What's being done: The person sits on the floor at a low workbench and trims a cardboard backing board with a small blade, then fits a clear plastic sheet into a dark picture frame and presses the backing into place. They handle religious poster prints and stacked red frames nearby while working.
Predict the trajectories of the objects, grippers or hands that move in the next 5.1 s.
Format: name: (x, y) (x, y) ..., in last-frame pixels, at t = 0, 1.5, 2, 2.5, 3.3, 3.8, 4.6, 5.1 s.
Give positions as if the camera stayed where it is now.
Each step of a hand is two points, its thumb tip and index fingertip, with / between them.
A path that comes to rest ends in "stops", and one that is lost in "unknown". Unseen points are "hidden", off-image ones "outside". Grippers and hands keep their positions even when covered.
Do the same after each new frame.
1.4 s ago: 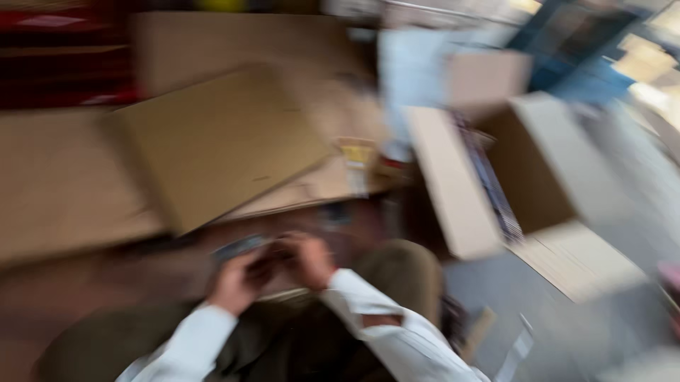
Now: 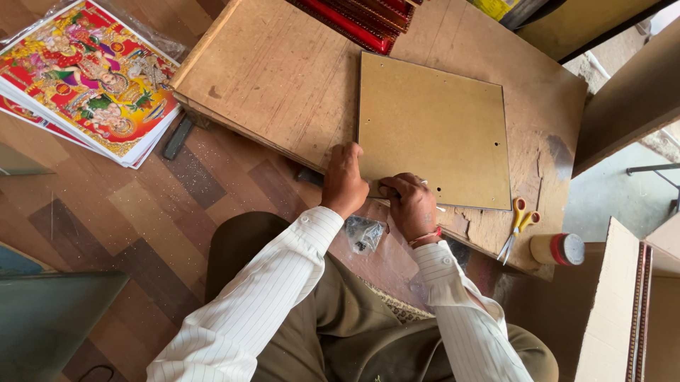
small black-handled screwdriver: (389, 192) (422, 191) (413, 172) (417, 176) (421, 171) (418, 170) (418, 165) (414, 161)
left hand: (357, 177)/(359, 152) (377, 180)/(378, 182) (388, 182)/(390, 178) (392, 186)/(394, 181) (400, 183)/(398, 177) (399, 182)/(394, 178) (399, 177)/(396, 170) (396, 173)/(393, 168)
right hand: (388, 187)/(384, 182) (419, 192)/(442, 165) (407, 175)/(428, 144) (408, 178)/(427, 147) (413, 169)/(423, 161) (409, 166)/(419, 161) (408, 162)/(422, 156) (402, 154)/(415, 154)

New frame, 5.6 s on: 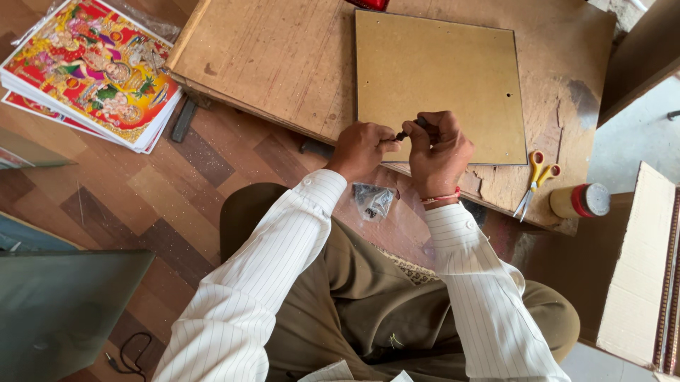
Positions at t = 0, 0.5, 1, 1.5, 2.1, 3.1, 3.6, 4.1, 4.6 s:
square brown backing board: (439, 88) (438, 89) (439, 90) (439, 90) (439, 88) (420, 109) (442, 98) (449, 102) (449, 102)
small black-handled screwdriver: (413, 128) (412, 127) (417, 130) (412, 127) (410, 127) (466, 178) (495, 192) (464, 205) (482, 203)
left hand: (401, 146)/(394, 143) (397, 147)/(393, 141) (398, 148)/(395, 139) (398, 148)/(395, 142) (397, 148)/(394, 139) (371, 153)/(364, 145) (406, 167)/(407, 177) (373, 208)/(371, 211) (371, 216)/(371, 216)
right hand: (411, 123)/(420, 119) (413, 126)/(415, 118) (406, 124)/(419, 116) (407, 128)/(414, 106) (402, 126)/(414, 127) (452, 174)/(456, 173) (478, 190)/(485, 180) (453, 201)/(454, 199) (469, 195)/(474, 192)

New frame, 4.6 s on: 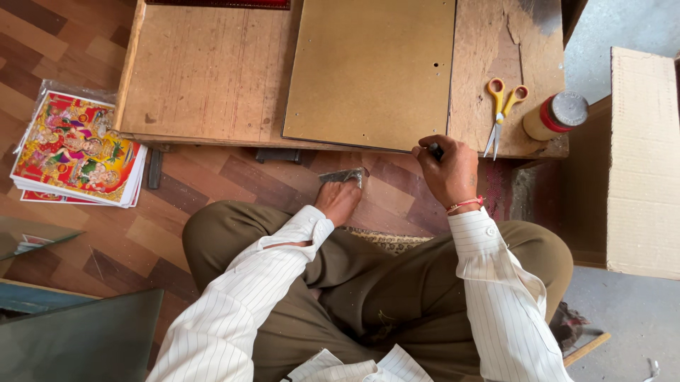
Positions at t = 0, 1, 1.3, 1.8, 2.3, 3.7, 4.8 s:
square brown backing board: (372, 64) (372, 64) (370, 72) (371, 78) (372, 81) (378, 78) (389, 76)
small black-handled screwdriver: (433, 152) (413, 161) (401, 166) (381, 173) (383, 175) (405, 168) (403, 138)
left hand: (351, 198)/(351, 198) (354, 151)/(356, 149) (361, 139)/(362, 136) (360, 140)/(363, 136) (364, 143)/(362, 140) (368, 141)/(368, 140) (382, 144)/(383, 144)
right hand: (416, 149)/(424, 144) (404, 159)/(403, 144) (385, 171)/(370, 144) (382, 173)/(372, 147) (383, 175)/(373, 150) (398, 169)/(395, 141) (405, 135)/(406, 110)

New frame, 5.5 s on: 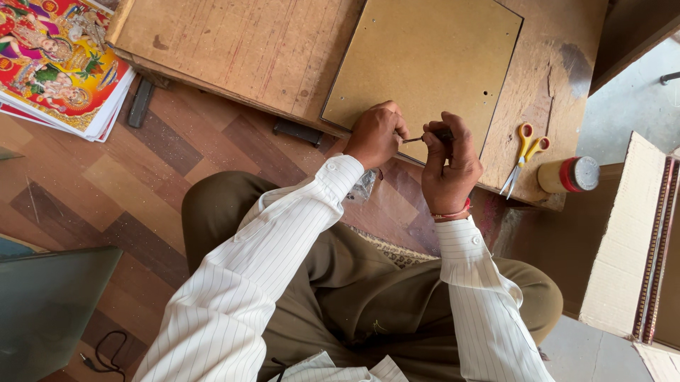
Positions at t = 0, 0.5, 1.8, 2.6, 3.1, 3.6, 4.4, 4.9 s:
small black-handled screwdriver: (435, 136) (435, 134) (417, 135) (434, 110) (428, 113) (423, 112) (429, 119) (428, 116)
left hand: (395, 136)/(401, 140) (395, 135)/(401, 139) (396, 129)/(404, 135) (422, 132)/(412, 127) (411, 131)/(406, 127) (411, 131)/(403, 128) (410, 129)/(405, 128) (410, 131)/(409, 127)
right hand: (433, 135)/(445, 117) (433, 131)/(447, 117) (418, 134)/(436, 135) (420, 109)/(430, 96) (417, 110)/(434, 109) (422, 115)/(426, 89) (414, 110)/(434, 116) (422, 109)/(433, 110)

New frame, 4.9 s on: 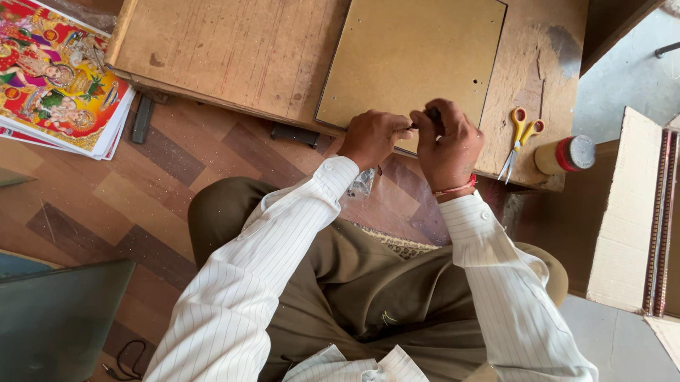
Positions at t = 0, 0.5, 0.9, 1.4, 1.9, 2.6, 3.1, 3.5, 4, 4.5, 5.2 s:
small black-handled screwdriver: (427, 118) (419, 123) (420, 121) (422, 118) (430, 119) (427, 120) (431, 115) (429, 116) (433, 116) (434, 115) (433, 203)
left hand: (411, 132)/(409, 129) (412, 131)/(410, 125) (412, 135)/(413, 127) (413, 134)/(412, 128) (417, 134)/(411, 130) (415, 136)/(414, 129) (416, 134)/(416, 128) (419, 134)/(416, 129) (417, 131)/(416, 128) (414, 130)/(414, 129) (345, 79)/(329, 61)
right hand: (421, 112)/(432, 112) (420, 118)/(415, 92) (418, 116)/(420, 110) (420, 117)/(421, 103) (419, 116)/(431, 102) (423, 119)/(425, 115) (423, 118)/(432, 104) (426, 118)/(428, 113) (423, 116)/(433, 111) (426, 122)/(430, 114) (448, 171)/(442, 170)

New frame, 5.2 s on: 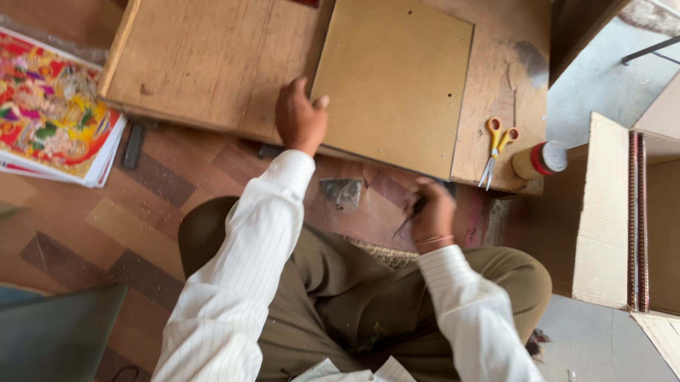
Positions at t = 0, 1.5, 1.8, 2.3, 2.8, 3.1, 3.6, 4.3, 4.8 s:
square brown backing board: (391, 85) (351, 156) (356, 112) (376, 77) (376, 93) (376, 93) (376, 93) (376, 83) (371, 96)
small black-handled screwdriver: (415, 210) (474, 194) (418, 192) (436, 178) (461, 177) (452, 188) (432, 184) (373, 187) (371, 193)
left hand: (324, 97)/(307, 81) (261, 135)/(264, 128) (296, 128)/(296, 131) (348, 149)/(350, 154) (350, 188)/(348, 188) (325, 209)/(325, 209) (326, 207)/(326, 210) (356, 145)/(358, 141) (358, 159)/(358, 156)
right hand: (427, 179)/(422, 178) (501, 164)/(461, 165) (413, 164)/(412, 165) (424, 166)/(427, 160) (445, 167)/(445, 168) (433, 182)/(432, 180) (414, 180)/(413, 177) (370, 183)/(368, 155) (367, 191)/(369, 164)

